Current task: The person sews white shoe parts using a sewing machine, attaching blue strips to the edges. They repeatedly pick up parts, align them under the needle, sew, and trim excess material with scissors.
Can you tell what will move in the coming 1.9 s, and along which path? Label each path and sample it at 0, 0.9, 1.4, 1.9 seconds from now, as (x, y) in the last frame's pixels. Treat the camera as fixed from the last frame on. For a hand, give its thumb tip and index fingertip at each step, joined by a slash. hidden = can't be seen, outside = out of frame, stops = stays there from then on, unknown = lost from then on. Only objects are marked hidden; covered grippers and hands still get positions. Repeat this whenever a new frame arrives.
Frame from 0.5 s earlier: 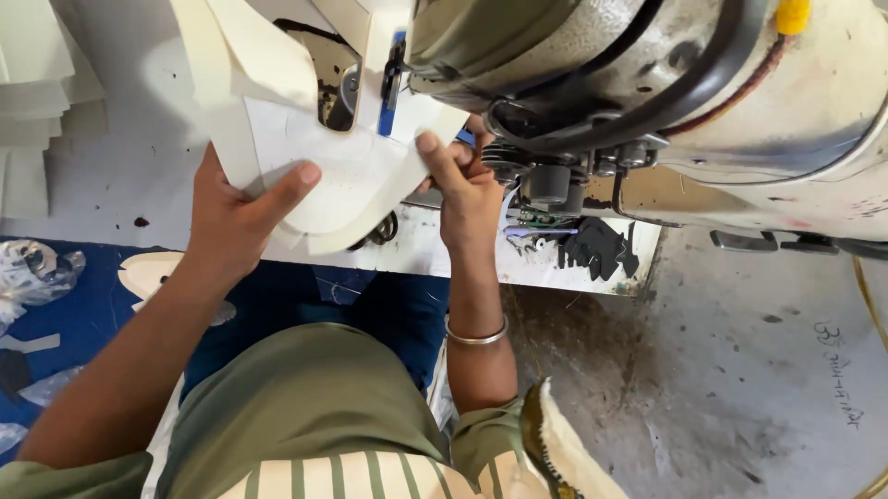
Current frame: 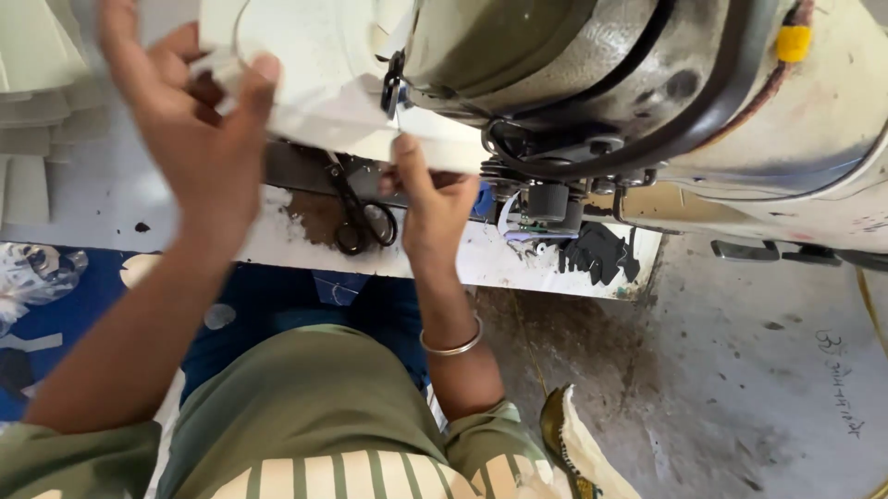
white shoe upper: (326, 76) outside outside hidden
left hand: (295, 80)/(206, 2) outside unknown
right hand: (407, 138)/(406, 142) (462, 170)/(446, 177) (364, 244)/(365, 244) (327, 308)/(345, 232)

